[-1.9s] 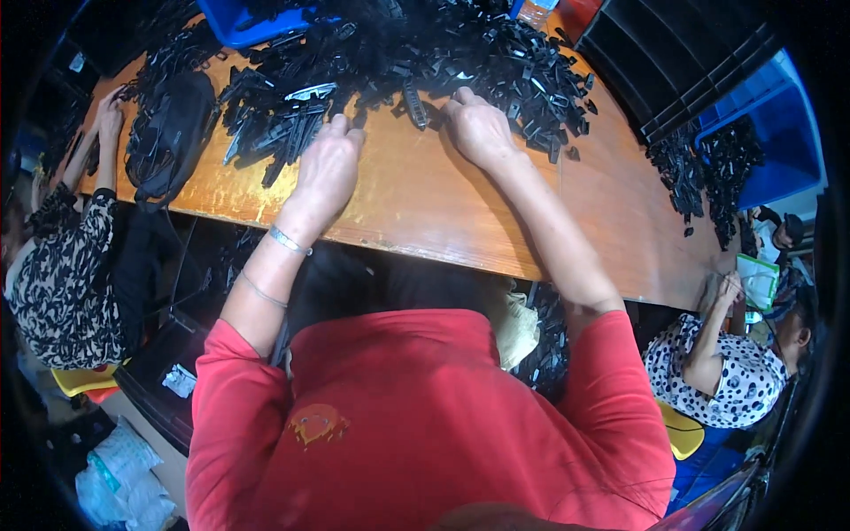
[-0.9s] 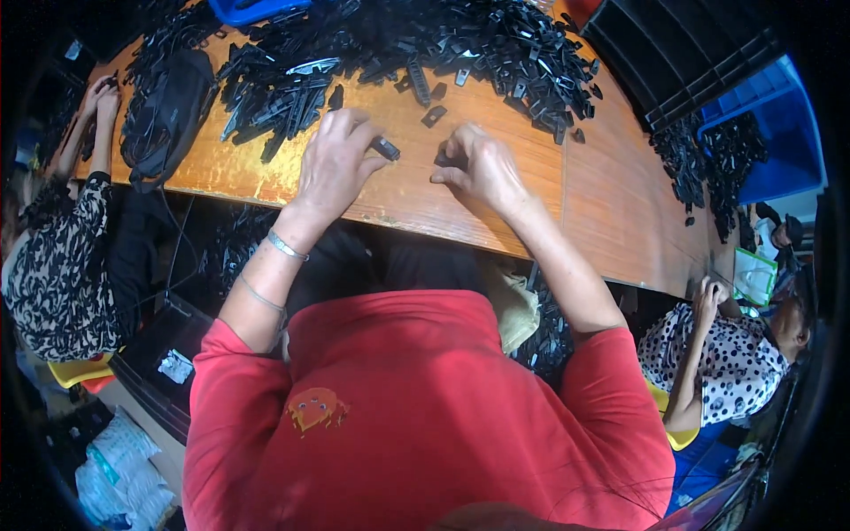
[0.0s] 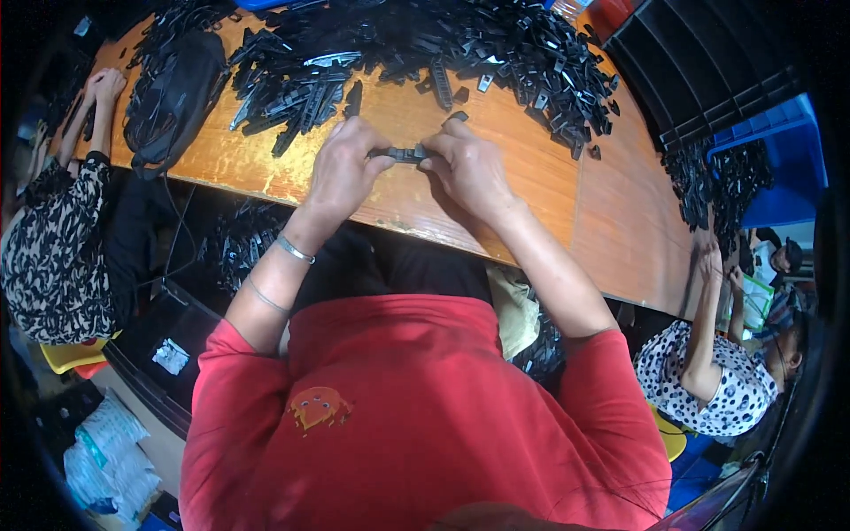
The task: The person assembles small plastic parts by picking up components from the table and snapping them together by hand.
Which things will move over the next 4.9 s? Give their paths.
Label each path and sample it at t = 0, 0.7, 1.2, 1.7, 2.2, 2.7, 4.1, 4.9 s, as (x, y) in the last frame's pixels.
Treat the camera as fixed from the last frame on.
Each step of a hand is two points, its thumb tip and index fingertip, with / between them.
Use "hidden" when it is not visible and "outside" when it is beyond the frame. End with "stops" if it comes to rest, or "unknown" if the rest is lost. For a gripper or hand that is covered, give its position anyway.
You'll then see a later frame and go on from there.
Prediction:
long black plastic part: (353, 100) (353, 100) (375, 118) (403, 137) (386, 141) (271, 203) hidden hidden
small black plastic clip: hidden hidden (476, 114) (429, 145) (411, 137) (285, 199) hidden hidden
long black plastic part: (441, 85) (441, 85) (441, 85) (441, 85) (441, 85) (441, 85) (402, 138) (377, 142)
small black plastic clip: (457, 117) (457, 117) (457, 117) (457, 117) (457, 117) (457, 117) (445, 132) (397, 138)
left hand: (387, 160)/(383, 147) (310, 138)/(323, 117) (368, 120)/(369, 113) (392, 136)/(393, 123) (373, 147)/(371, 137) (256, 194)/(260, 181) (385, 145)/(384, 131) (378, 150)/(370, 141)
right hand: (424, 163)/(425, 148) (477, 99)/(467, 89) (474, 123)/(479, 111) (433, 157)/(439, 142) (414, 144)/(414, 130) (436, 156)/(438, 147) (452, 149)/(453, 131) (403, 151)/(404, 139)

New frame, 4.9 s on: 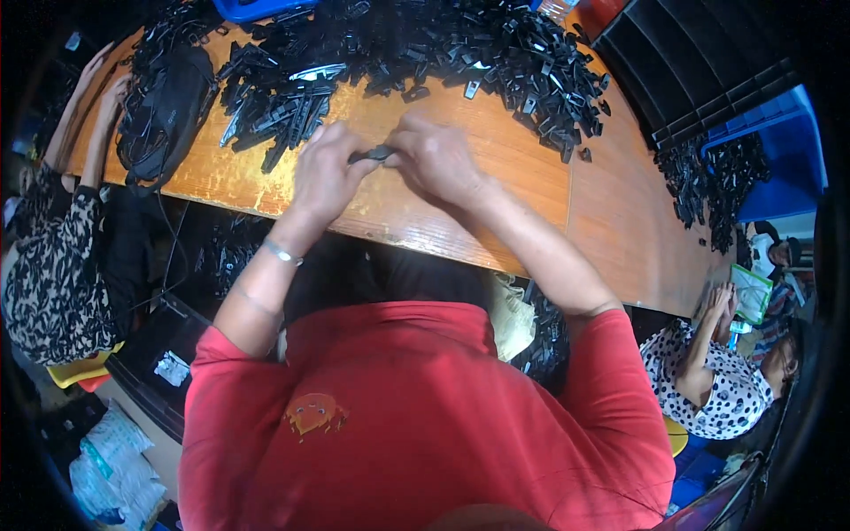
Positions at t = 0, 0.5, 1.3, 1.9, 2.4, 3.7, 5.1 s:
long black plastic part: hidden hidden (403, 135) (394, 138) (290, 187) hidden hidden
small black plastic clip: hidden hidden (436, 140) (417, 132) (312, 182) hidden hidden
bunch of black plastic parts: hidden hidden hidden hidden (292, 110) (345, 120) (351, 108)
left hand: (366, 163)/(358, 155) (351, 113)/(349, 92) (382, 147)/(380, 142) (382, 145)/(379, 134) (278, 198)/(275, 183) (339, 165)/(335, 115) (385, 165)/(380, 147)
right hand: (391, 163)/(392, 151) (413, 102)/(412, 93) (441, 156)/(436, 137) (419, 139)/(419, 125) (420, 156)/(421, 145) (466, 141)/(464, 122) (444, 181)/(448, 162)

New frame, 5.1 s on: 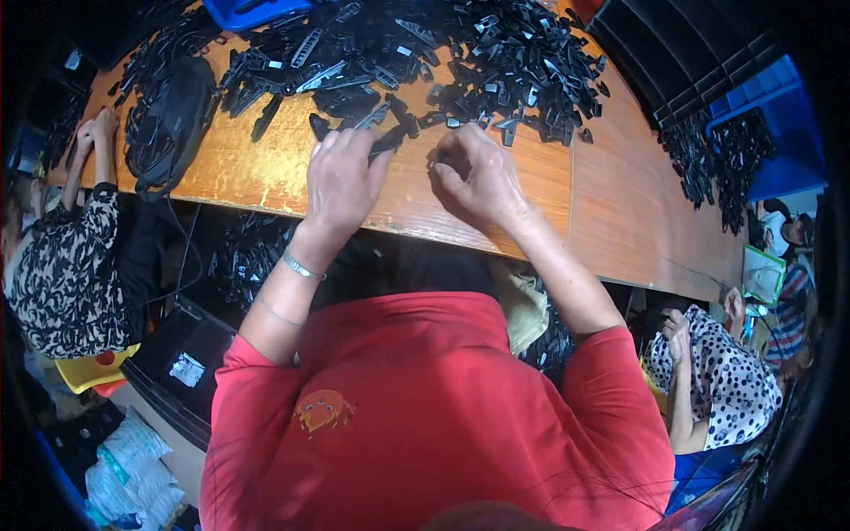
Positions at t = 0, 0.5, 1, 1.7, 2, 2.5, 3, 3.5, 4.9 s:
long black plastic part: (386, 141) (395, 175) (391, 180) hidden hidden hidden hidden hidden hidden
small black plastic clip: (438, 157) (442, 170) (412, 168) hidden hidden hidden hidden hidden hidden
long black plastic part: hidden hidden (343, 167) (343, 167) (347, 164) (371, 163) (383, 194) (376, 193) hidden
small black plastic clip: hidden hidden hidden hidden (455, 126) (416, 172) (445, 173) (400, 189) hidden
long black plastic part: hidden (336, 154) (336, 154) (336, 154) (336, 154) (336, 154) (336, 154) (336, 154) (363, 165)
left hand: (383, 155)/(377, 138) (388, 191)/(383, 176) (382, 193)/(375, 182) (272, 223)/(260, 195) (337, 184)/(330, 172) (373, 198)/(374, 180) (369, 194)/(376, 179) (370, 206)/(363, 192) (357, 192)/(357, 182)
right hand: (442, 168)/(445, 148) (445, 179)/(447, 167) (420, 175)/(415, 160) (466, 128)/(465, 114) (465, 134)/(464, 123) (424, 181)/(426, 166) (450, 183)/(455, 174) (407, 200)/(407, 181) (430, 179)/(424, 163)

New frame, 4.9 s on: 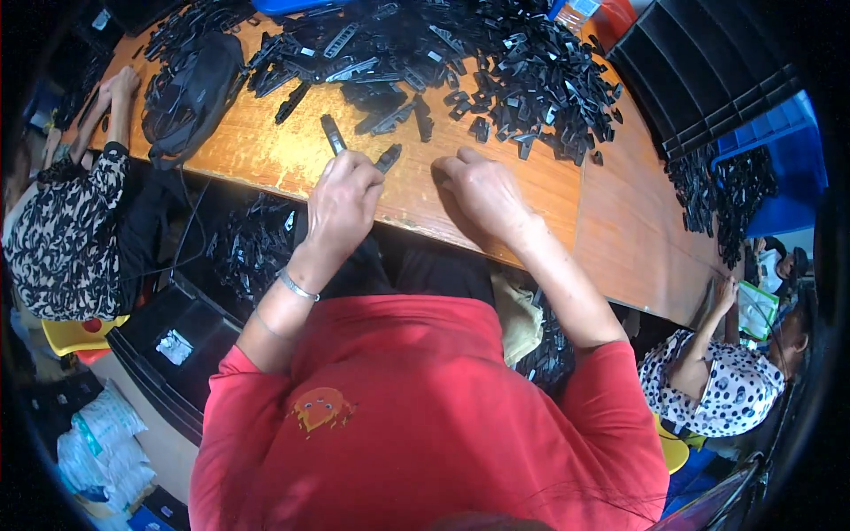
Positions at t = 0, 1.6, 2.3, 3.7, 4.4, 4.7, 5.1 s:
long black plastic part: (386, 159) (303, 215) hidden hidden hidden hidden hidden
small black plastic clip: (440, 173) (317, 215) hidden hidden hidden hidden hidden
long black plastic part: (333, 134) (333, 134) (348, 153) (368, 166) hidden hidden hidden
small black plastic clip: hidden (482, 128) (472, 120) (400, 157) hidden hidden hidden
long black plastic part: (392, 118) (392, 118) (392, 118) (392, 118) (392, 118) (406, 113) (418, 117)
small black plastic clip: hidden hidden hidden (487, 142) (484, 139) (483, 138) (463, 155)
left hand: (375, 186)/(377, 176) (291, 219)/(289, 201) (337, 159)/(340, 143) (369, 176)/(365, 162) (258, 199)/(261, 184) (391, 131)/(392, 113) (406, 130)/(401, 113)
right hand: (447, 182)/(443, 166) (437, 174)/(441, 164) (487, 130)/(474, 117) (405, 168)/(405, 152) (452, 164)/(454, 153) (482, 149)/(484, 134) (462, 167)/(465, 146)

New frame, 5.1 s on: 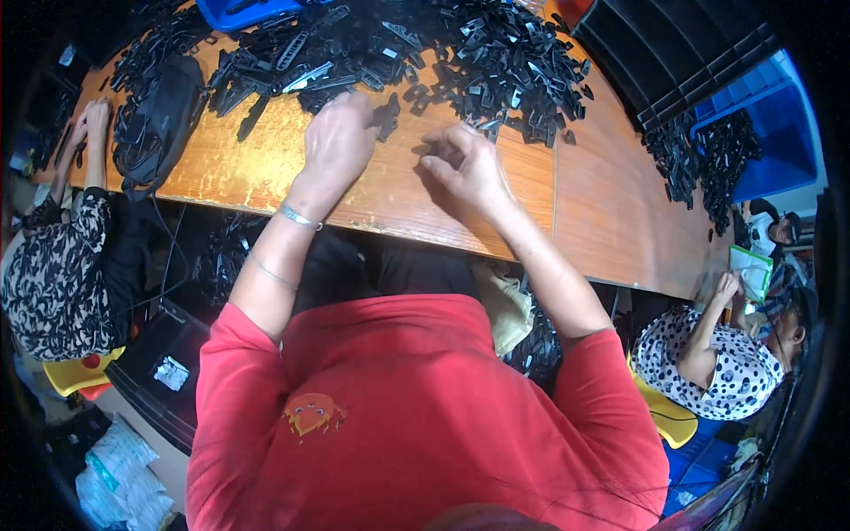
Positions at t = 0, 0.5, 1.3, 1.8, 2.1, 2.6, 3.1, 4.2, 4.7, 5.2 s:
long black plastic part: (379, 117) (365, 168) (300, 207) hidden hidden hidden hidden hidden hidden hidden
small black plastic clip: (426, 150) (416, 169) (322, 208) hidden hidden hidden hidden hidden hidden hidden
long black plastic part: (390, 117) (390, 117) (390, 117) (393, 107) (405, 119) (373, 167) (365, 173) hidden hidden hidden
small black plastic clip: hidden hidden hidden hidden (442, 135) (410, 159) (387, 167) hidden hidden hidden
long black plastic part: hidden (332, 124) (332, 124) (332, 124) (332, 124) (332, 124) (332, 124) (331, 122) (356, 137) (369, 154)
small black plastic clip: hidden hidden hidden hidden hidden hidden hidden hidden (413, 128) (412, 169)
left hand: (367, 131)/(360, 115) (358, 175)/(355, 159) (286, 218)/(286, 204) (393, 120)/(381, 104) (404, 129)/(387, 120) (365, 178)/(360, 159) (362, 180)/(357, 167) (328, 135)/(318, 123) (343, 148)/(350, 135) (361, 163)/(373, 144)
right hand: (427, 162)/(428, 140) (422, 180)/(428, 167) (385, 181)/(383, 172) (425, 123)/(421, 117) (439, 146)/(446, 132) (412, 169)/(414, 152) (395, 177)/(393, 158) (418, 94)/(412, 89) (414, 126)/(422, 118) (416, 168)/(421, 158)

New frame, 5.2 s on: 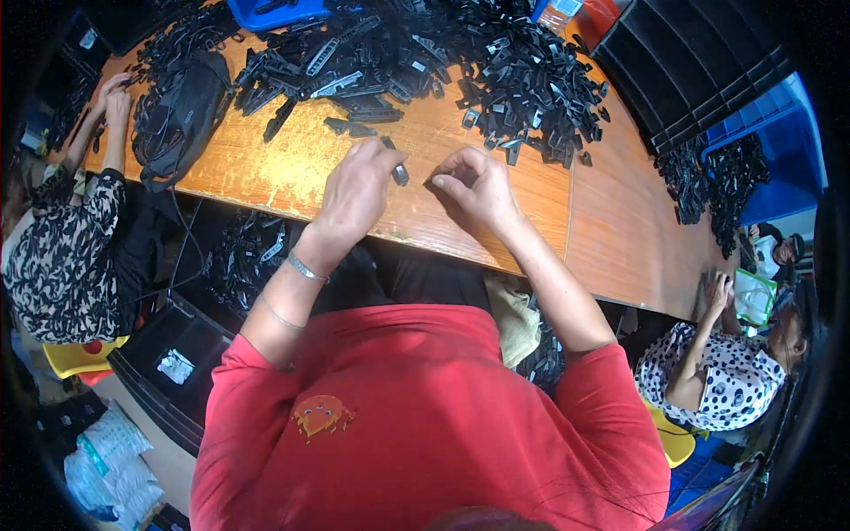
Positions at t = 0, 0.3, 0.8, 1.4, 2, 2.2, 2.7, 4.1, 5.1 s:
small black plastic clip: (436, 182) (445, 178) (418, 174) hidden hidden hidden hidden hidden hidden
long black plastic part: (349, 127) (349, 127) (349, 127) (349, 127) (356, 135) (359, 136) (359, 179) hidden hidden
small black plastic clip: hidden hidden hidden hidden (452, 122) (422, 162) (411, 176) hidden hidden
long black plastic part: (376, 117) (376, 117) (376, 117) (376, 117) (376, 117) (376, 117) (376, 117) (390, 116) (374, 168)
small black plastic clip: hidden hidden hidden hidden hidden hidden hidden (488, 121) (432, 166)
left hand: (388, 172)/(400, 155) (395, 182)/(396, 167) (382, 187)/(378, 173) (237, 217)/(240, 205) (348, 142)/(346, 127) (361, 155)/(355, 135) (358, 187)/(346, 174) (378, 127)/(380, 111) (365, 181)/(358, 165)
right hand: (439, 181)/(445, 172) (449, 192)/(453, 179) (424, 185)/(421, 169) (463, 149)/(457, 140) (455, 133)/(455, 120) (425, 173)/(428, 156) (417, 184)/(419, 169) (498, 148)/(491, 139) (434, 175)/(439, 159)

